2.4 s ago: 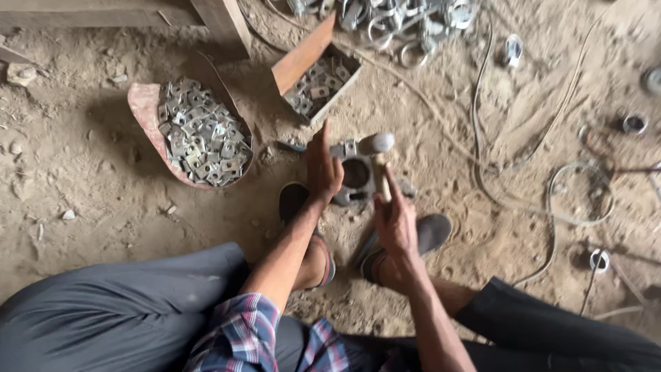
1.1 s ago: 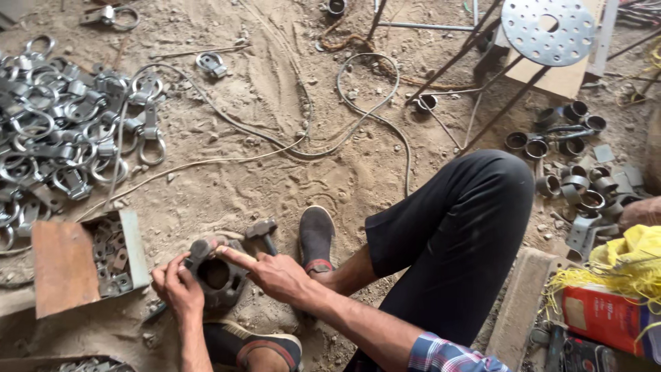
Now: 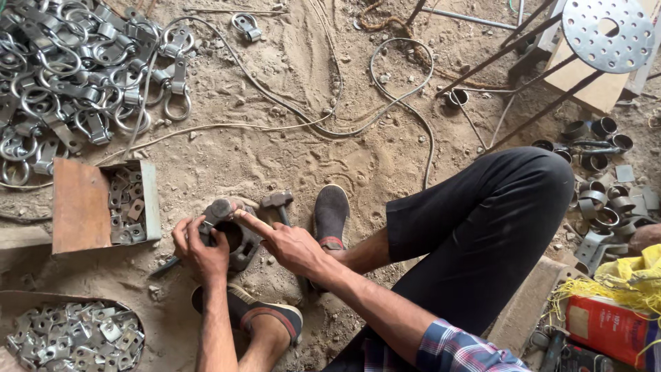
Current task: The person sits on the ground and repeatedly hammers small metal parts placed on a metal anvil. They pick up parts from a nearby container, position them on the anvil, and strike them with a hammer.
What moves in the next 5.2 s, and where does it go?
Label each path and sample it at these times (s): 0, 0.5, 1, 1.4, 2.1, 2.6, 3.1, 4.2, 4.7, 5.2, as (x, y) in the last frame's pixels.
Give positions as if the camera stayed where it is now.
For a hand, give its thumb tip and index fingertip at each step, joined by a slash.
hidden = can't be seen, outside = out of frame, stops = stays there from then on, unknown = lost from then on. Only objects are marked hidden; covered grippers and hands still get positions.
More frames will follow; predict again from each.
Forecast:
wooden-handled hammer: (236, 213) (238, 215) (233, 230) (224, 248) (190, 264) (216, 258) (240, 277) (245, 267) (239, 271) (235, 278)
small metal plate with hole: (206, 227) (205, 227) (196, 241) (188, 249) (170, 271) (176, 263) (125, 268) hidden hidden hidden
small metal plate with hole: hidden hidden hidden hidden hidden hidden hidden (106, 329) (193, 270) (179, 269)
left hand: (213, 231)/(203, 221) (217, 230)/(191, 217) (207, 243)/(179, 231) (202, 250)/(167, 240) (165, 283)/(127, 279) (167, 261)/(159, 262) (118, 254)/(118, 256) (124, 313)/(88, 318) (208, 270)/(183, 266) (198, 271)/(165, 264)
right hand: (262, 242)/(245, 208) (266, 245)/(247, 212) (267, 250)/(238, 228) (249, 264)/(217, 249) (217, 276)/(184, 262) (244, 279)/(220, 252) (273, 296)/(235, 284) (278, 287)/(243, 262) (273, 289)/(239, 263) (265, 294)/(231, 271)

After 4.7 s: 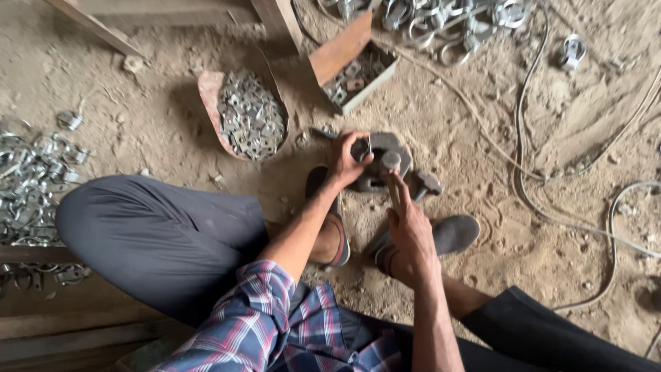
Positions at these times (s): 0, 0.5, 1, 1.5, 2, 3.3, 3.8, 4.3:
wooden-handled hammer: (393, 178) (387, 177) (388, 170) (374, 124) (381, 137) (404, 181) (395, 183) (388, 185)
small metal plate with hole: (368, 146) (365, 136) (362, 132) (353, 128) (353, 128) (373, 139) (369, 136) (368, 136)
left hand: (368, 157)/(364, 138) (365, 151)/(360, 124) (362, 145)/(354, 116) (338, 138)/(327, 108) (342, 137)/(332, 109) (372, 151)/(369, 131) (354, 145)/(365, 131) (353, 146)/(365, 129)
right hand: (390, 212)/(400, 174) (385, 209)/(392, 171) (384, 193)/(391, 165) (368, 141)/(374, 114) (376, 161)/(387, 133) (399, 208)/(407, 190) (388, 206)/(400, 191) (380, 209)/(395, 190)

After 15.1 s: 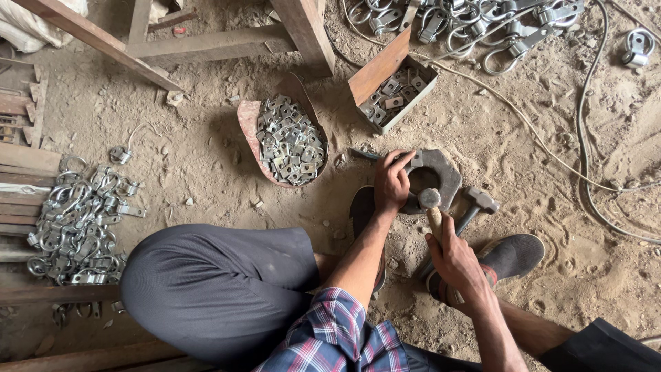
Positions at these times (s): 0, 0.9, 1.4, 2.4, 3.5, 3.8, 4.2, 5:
wooden-handled hammer: (434, 216) (434, 206) (432, 210) (432, 213) (432, 208) (430, 210) (429, 214) (421, 207)
right hand: (429, 238)/(442, 216) (430, 226)/(445, 206) (429, 231)/(441, 210) (429, 234)/(442, 223) (430, 229)/(441, 232) (428, 229)/(440, 231) (424, 232)/(438, 229) (417, 227)/(429, 224)

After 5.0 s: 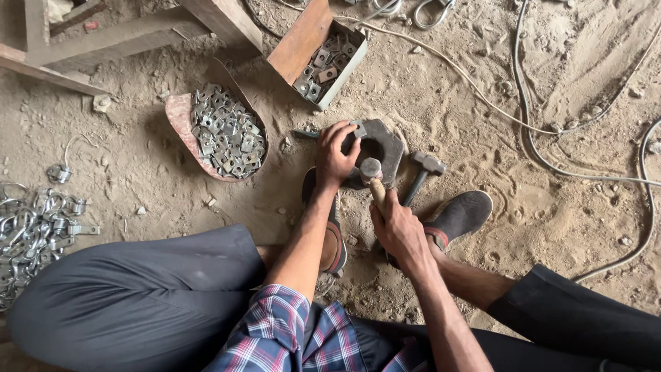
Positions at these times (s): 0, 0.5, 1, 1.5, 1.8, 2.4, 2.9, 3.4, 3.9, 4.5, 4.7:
wooden-handled hammer: (376, 186) (376, 187) (376, 184) (378, 184) (380, 187) (382, 186) (390, 189) (393, 193) (388, 195) (378, 195) (376, 193)
small metal plate with hole: (358, 129) (352, 134) (375, 129) (359, 121) (357, 134) (364, 129) (374, 133) stops
left hand: (357, 139)/(353, 126) (354, 142)/(344, 105) (375, 140)/(377, 101) (364, 131)/(358, 94) (361, 142)/(357, 99) (369, 141)/(364, 116) (387, 69)/(386, 44) (456, 233)/(476, 221) (396, 244)/(413, 232) (377, 240)/(393, 225) (385, 242)/(400, 226)
right hand: (374, 207)/(387, 202) (374, 207)/(388, 198) (373, 205)/(389, 197) (375, 205)/(390, 193) (377, 207)/(391, 200) (380, 205)/(397, 201) (389, 208)/(403, 205) (391, 215)/(399, 194) (389, 215)/(403, 209) (382, 219)/(379, 192) (380, 218)/(382, 189)

